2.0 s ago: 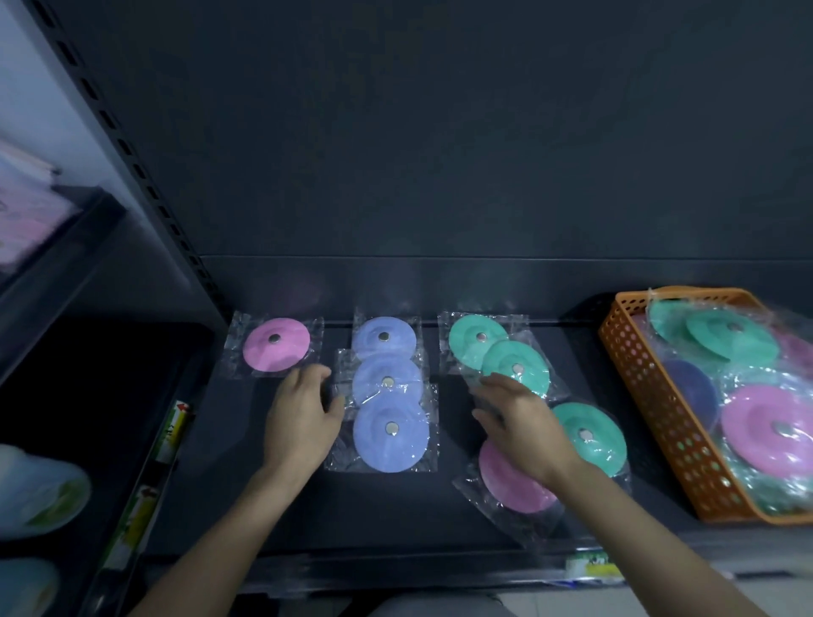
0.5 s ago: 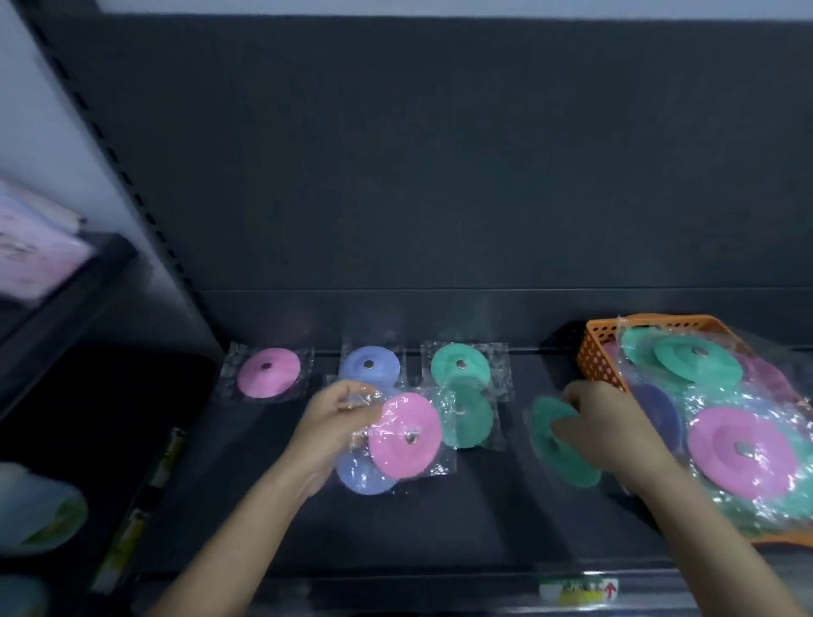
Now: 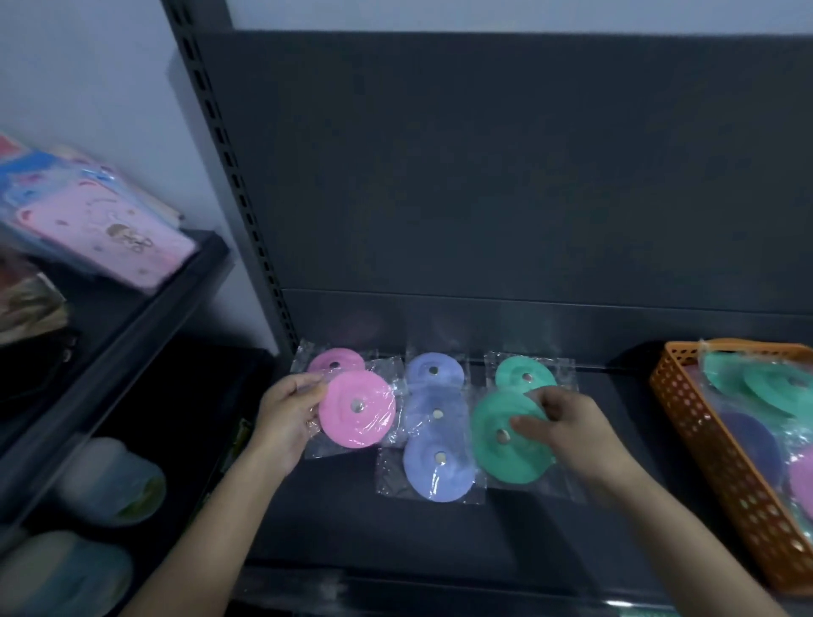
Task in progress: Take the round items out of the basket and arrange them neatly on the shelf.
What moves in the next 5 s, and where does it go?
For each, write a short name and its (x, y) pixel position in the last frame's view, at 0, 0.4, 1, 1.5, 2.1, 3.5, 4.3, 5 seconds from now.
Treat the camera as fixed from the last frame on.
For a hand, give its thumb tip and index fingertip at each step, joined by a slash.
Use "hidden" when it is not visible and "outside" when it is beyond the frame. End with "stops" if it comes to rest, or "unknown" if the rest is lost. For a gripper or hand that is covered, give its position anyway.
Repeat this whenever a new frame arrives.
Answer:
pink round lid in clear bag: (357, 408) (322, 395) (333, 407) stops
green round lid in clear bag: (511, 435) (463, 434) (454, 439) (458, 443) (522, 471) (538, 459) stops
left hand: (327, 389)/(327, 381) (300, 366)/(301, 362) (322, 394)/(288, 354) (353, 392)/(333, 355) (496, 454)/(494, 410) (526, 434)/(516, 406) (492, 452)/(463, 406) (766, 460)/(737, 398)
right hand: (511, 424)/(516, 419) (461, 421)/(472, 418) (452, 426)/(458, 420) (459, 430)/(462, 423) (551, 466)/(558, 450) (574, 427)/(577, 408) (545, 476)/(548, 415) (797, 469)/(806, 427)

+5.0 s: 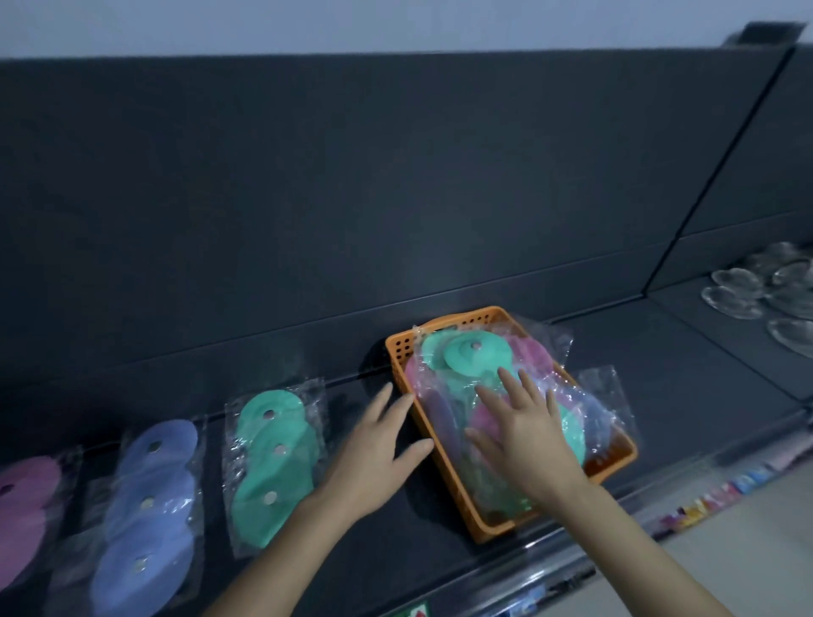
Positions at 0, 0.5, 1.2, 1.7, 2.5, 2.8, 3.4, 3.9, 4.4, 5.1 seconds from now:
blue round lid in clear bag: (440, 415) (440, 415) (440, 415) (537, 396) (453, 375) (413, 395) (397, 405) (399, 393) (392, 398) (331, 418)
pink round lid in clear bag: (498, 422) (498, 422) (498, 422) (609, 403) (567, 360) (511, 391) (442, 411) (440, 395) (431, 401) (374, 420)
green round lid in clear bag: (478, 352) (478, 352) (478, 352) (478, 352) (478, 352) (478, 352) (478, 352) (543, 339) (526, 332) (452, 344)
orange perforated plastic basket: (506, 417) (513, 415) (564, 396) (564, 384) stops
left hand: (430, 435)/(414, 382) (480, 422)/(458, 371) (564, 401)/(532, 346) (559, 398)/(550, 376) (448, 360)/(437, 382) (419, 399)/(407, 397) (435, 421)/(425, 396) (441, 399)/(427, 379) (435, 406)/(417, 385) (369, 428)/(354, 407)
right hand: (468, 428)/(477, 385) (502, 422)/(512, 379) (583, 395)/(583, 357) (607, 393)/(592, 348) (572, 344)/(600, 346) (524, 372)/(527, 375) (512, 363)/(511, 346) (539, 375)/(549, 312) (540, 354)/(550, 318) (477, 362)/(456, 332)

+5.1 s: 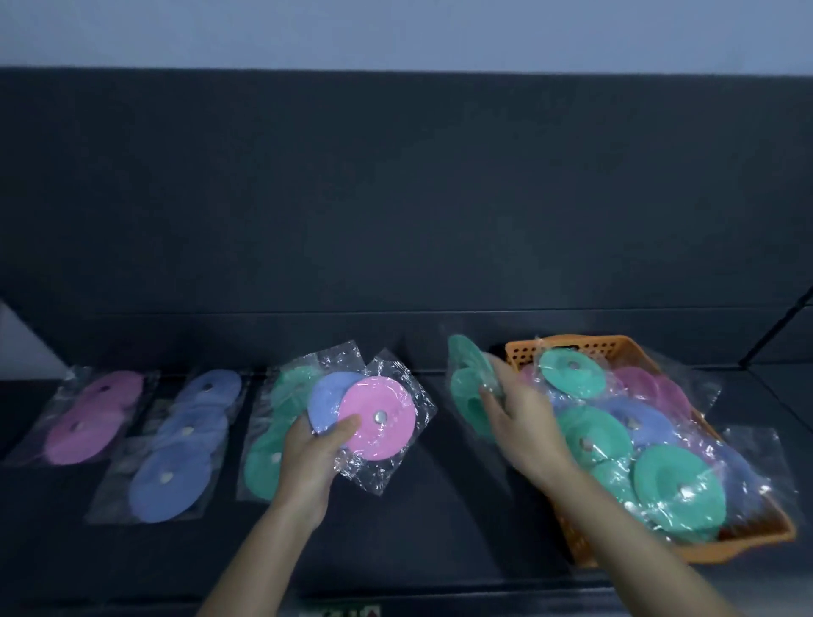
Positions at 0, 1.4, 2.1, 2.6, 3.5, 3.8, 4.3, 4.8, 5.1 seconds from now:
blue round lid in clear bag: (338, 403) (214, 472) (149, 516) (138, 524) stops
pink round lid in clear bag: (377, 417) (325, 432) (299, 425) (153, 461) (82, 462) (72, 461) (58, 459) stops
green round lid in clear bag: (471, 364) hidden (416, 463) (416, 463) (416, 463) (416, 463) (416, 463) (416, 463) (401, 460)
green round lid in clear bag: (475, 403) (440, 487) stops
left hand: (362, 421)/(357, 398) (212, 493)/(220, 475) (123, 509)/(140, 484) (96, 472)/(91, 441) (27, 446)/(14, 421) (12, 438)/(15, 412) (4, 436)/(30, 396) (175, 442)/(188, 412) (264, 466)/(275, 408)
right hand: (485, 387)/(471, 351) (341, 439)/(355, 442) (312, 429)/(324, 438) (159, 468)/(167, 470) (50, 484)/(76, 417) (42, 479)/(76, 415) (45, 462)/(72, 403) (280, 467)/(291, 448) (356, 475)/(384, 457)

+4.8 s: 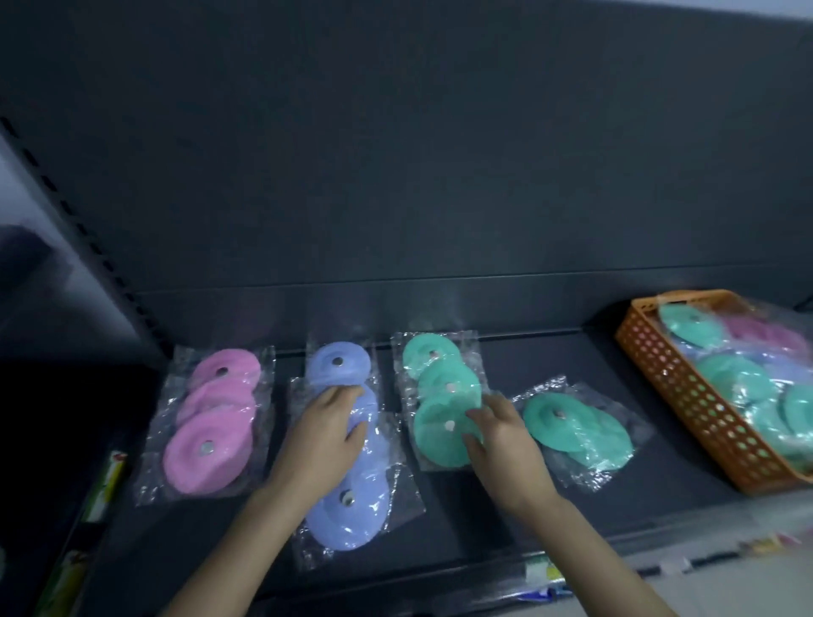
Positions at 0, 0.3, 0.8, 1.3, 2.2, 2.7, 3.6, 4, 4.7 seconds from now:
green round lid in clear bag: (559, 420) (552, 417) (518, 401) (546, 415) (586, 427) (588, 418) (536, 407) (492, 440) (472, 440)
green round lid in clear bag: (600, 440) (600, 440) (600, 440) (596, 449) (640, 415) (607, 457) (543, 472) (498, 498) (471, 504)
left hand: (362, 419)/(362, 388) (456, 435)/(450, 377) (475, 441)/(440, 375) (508, 417)/(483, 364) (566, 426)/(577, 424) (576, 443)/(555, 439) (519, 432)/(506, 437) (459, 459)/(454, 454) (444, 458)/(434, 421)
right hand: (473, 434)/(469, 415) (540, 435)/(552, 416) (503, 423)/(498, 401) (564, 410)/(572, 392) (662, 372)/(659, 376) (603, 414)/(608, 403) (573, 433)/(572, 436) (528, 453)/(554, 471) (501, 459)/(528, 469)

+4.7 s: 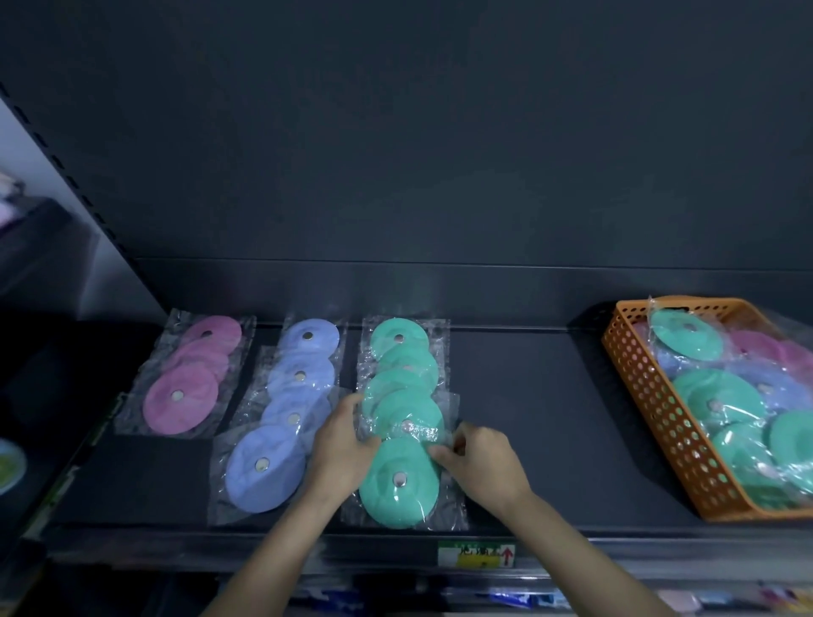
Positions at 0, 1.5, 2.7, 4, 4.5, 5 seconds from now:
left hand: (378, 434)/(374, 398) (387, 379)/(383, 350) (292, 488)/(231, 425) (353, 429)/(349, 387) (531, 396)/(529, 356) (776, 440)/(754, 357)
right hand: (432, 442)/(459, 457) (432, 383)/(430, 373) (351, 447)/(348, 399) (424, 410)/(433, 386) (600, 392)/(601, 359) outside/(784, 387)

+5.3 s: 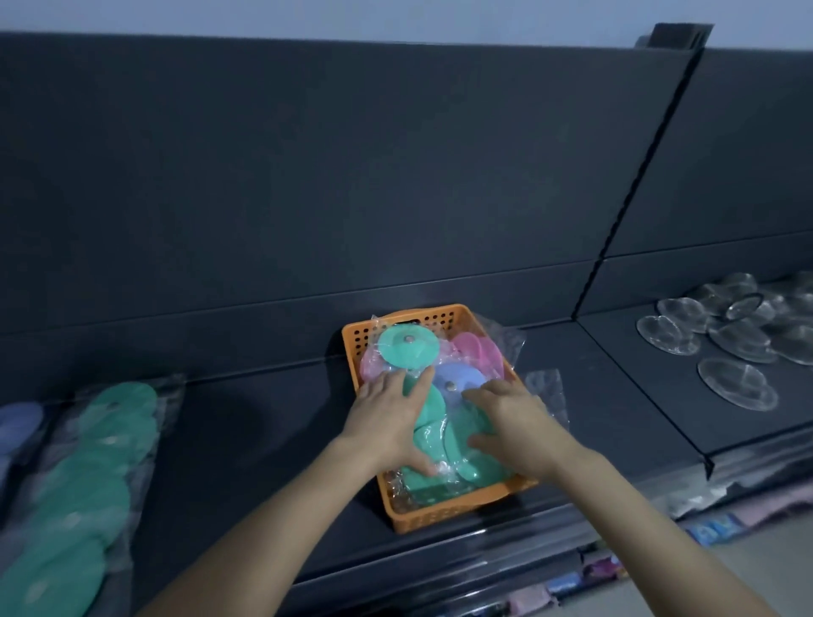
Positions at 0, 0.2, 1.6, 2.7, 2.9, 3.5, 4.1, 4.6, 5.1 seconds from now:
green round lid in clear bag: (422, 407) (422, 407) (243, 439) (250, 419) (253, 418) (255, 405) (244, 385) stops
green round lid in clear bag: (479, 445) (479, 445) (307, 414) (257, 455) (260, 449) (251, 438) (240, 410) stops
green round lid in clear bag: (433, 458) (433, 458) hidden (296, 444) (267, 489) (244, 481) (231, 442) (234, 436) (234, 436)
left hand: (440, 472)/(433, 360) (438, 459)/(423, 343) (231, 442)/(233, 440) (224, 437)/(228, 430) (224, 431)/(233, 429) (234, 449)/(225, 422) (220, 405)/(189, 360) (265, 405)/(258, 370) (391, 362)/(396, 356)
right hand: (469, 437)/(460, 386) (463, 444)/(466, 384) (305, 379)/(315, 390) (314, 410)/(299, 410) (270, 444)/(258, 447) (251, 501)/(251, 429) (242, 459)/(240, 401) (314, 377)/(314, 369) (427, 403)/(422, 371)

